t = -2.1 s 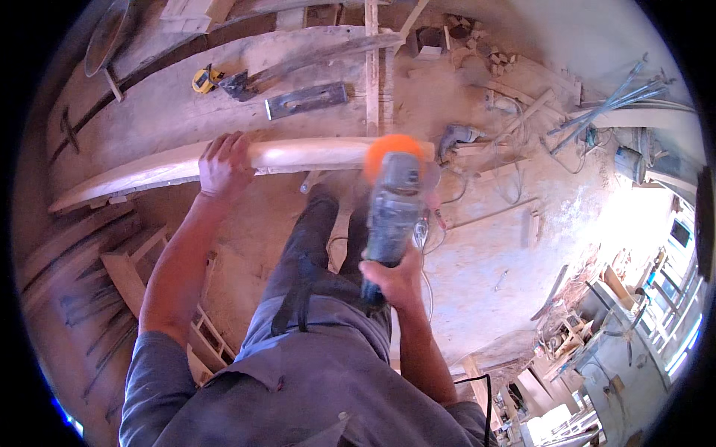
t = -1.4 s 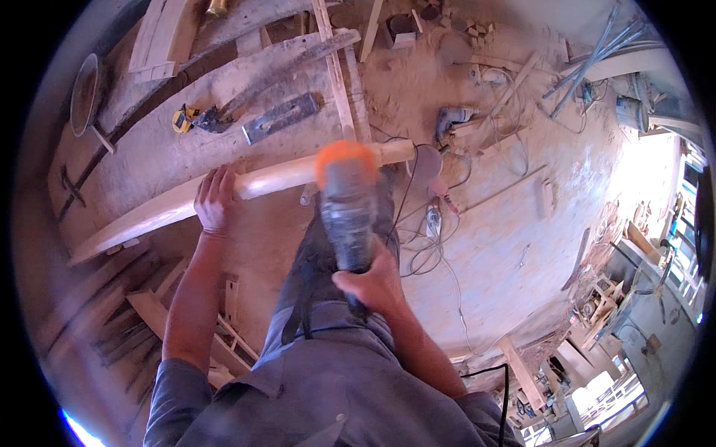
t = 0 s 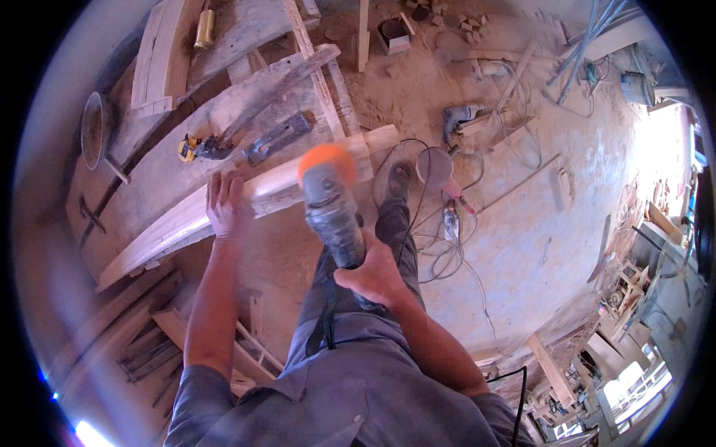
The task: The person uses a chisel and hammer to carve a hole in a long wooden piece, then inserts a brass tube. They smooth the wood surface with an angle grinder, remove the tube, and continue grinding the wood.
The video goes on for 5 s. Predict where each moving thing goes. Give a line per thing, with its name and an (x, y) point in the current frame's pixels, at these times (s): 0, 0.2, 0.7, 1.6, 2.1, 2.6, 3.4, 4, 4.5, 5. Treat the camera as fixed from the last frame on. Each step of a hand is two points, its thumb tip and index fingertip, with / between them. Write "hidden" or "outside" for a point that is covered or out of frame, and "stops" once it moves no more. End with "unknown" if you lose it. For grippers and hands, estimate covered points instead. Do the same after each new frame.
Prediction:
angle grinder with orange disc: (333, 215) (354, 205) (350, 203) (324, 221) (336, 200) (362, 196) (357, 197) (328, 219) (345, 215) (364, 208)
left hand: (239, 192)/(240, 181) (239, 194)/(240, 181) (237, 193)/(240, 182) (237, 194)/(240, 179) (231, 191)/(235, 176) (233, 192)/(237, 174) (235, 193)/(238, 176) (240, 200)/(243, 181) (244, 208)/(250, 182) (243, 209)/(249, 179)
right hand: (341, 268)/(350, 242) (349, 260)/(361, 235) (344, 263)/(354, 238) (333, 273)/(342, 247) (336, 256)/(349, 230) (347, 254)/(358, 227) (347, 255)/(357, 230) (339, 268)/(347, 239) (350, 267)/(358, 243) (353, 263)/(363, 241)

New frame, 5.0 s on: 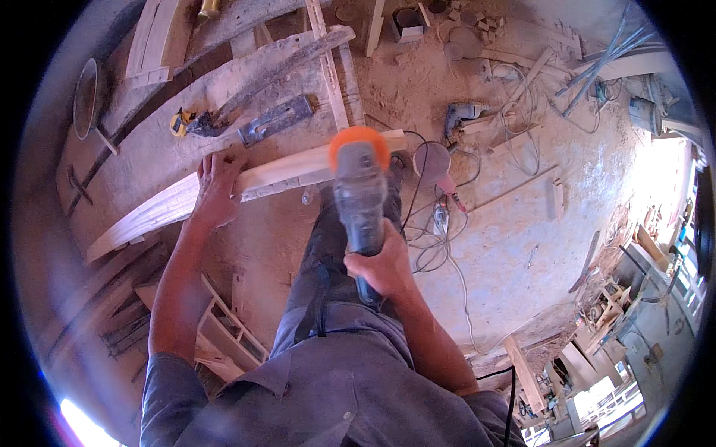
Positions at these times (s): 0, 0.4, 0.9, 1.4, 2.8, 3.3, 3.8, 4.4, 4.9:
angle grinder with orange disc: (361, 201) (356, 202) (366, 199) (359, 204) (421, 220) (425, 232) (423, 232) (397, 223) (342, 188)
long curved wooden piece: (244, 181) (244, 181) (244, 181) (244, 181) (239, 177) (233, 166) (229, 167) (231, 160) (233, 156)
left hand: (234, 189)/(243, 158) (235, 187)/(244, 158) (237, 188)/(245, 156) (231, 187)/(243, 156) (235, 186)/(242, 158) (218, 182)/(230, 163) (214, 154)/(221, 145) (240, 164)/(240, 146) (245, 159)/(238, 148)
right hand: (345, 258)/(357, 235) (342, 259)/(356, 235) (342, 252)/(356, 232) (346, 262)/(360, 236) (390, 264)/(400, 242) (392, 276)/(400, 255) (388, 279)/(395, 260) (368, 276)/(377, 252) (329, 246)/(344, 220)

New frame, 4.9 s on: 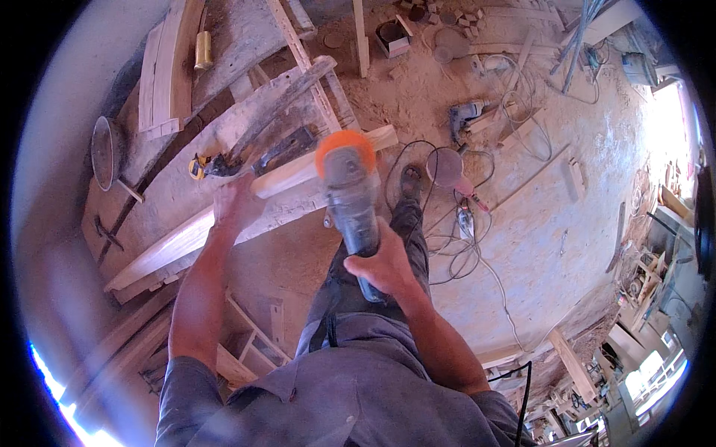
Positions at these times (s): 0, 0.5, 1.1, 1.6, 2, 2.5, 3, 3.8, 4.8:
angle grinder with orange disc: (352, 205) (324, 222) (362, 208) (329, 216) (323, 214) (333, 203) (346, 202) (399, 209) (394, 233)
left hand: (261, 194)/(254, 184) (253, 199)/(252, 190) (255, 197)/(252, 189) (253, 193)/(252, 183) (254, 188)/(251, 178) (254, 192)/(251, 182) (258, 192)/(256, 180) (253, 217)/(259, 197) (267, 211)/(265, 185)
right hand: (348, 260)/(360, 235) (332, 273)/(346, 247) (350, 265)/(364, 237) (333, 266)/(346, 238) (333, 262)/(344, 235) (334, 255)/(346, 229) (343, 257)/(358, 234) (378, 264)/(389, 240) (375, 285)/(382, 259)

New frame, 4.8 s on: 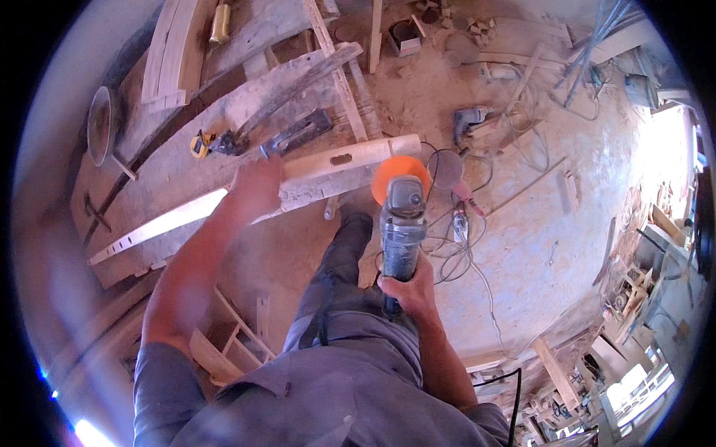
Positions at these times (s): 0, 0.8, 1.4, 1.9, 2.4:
angle grinder with orange disc: (403, 228) (345, 208) (352, 208) (359, 205) (332, 222)
left hand: (269, 197)/(270, 170) (243, 196)/(243, 172) (238, 194)/(243, 172) (239, 193)/(242, 175) (245, 195)/(241, 181)
right hand: (381, 280)/(389, 254) (343, 261)/(355, 235) (347, 261)/(359, 237) (348, 259)/(361, 234) (340, 267)/(354, 242)

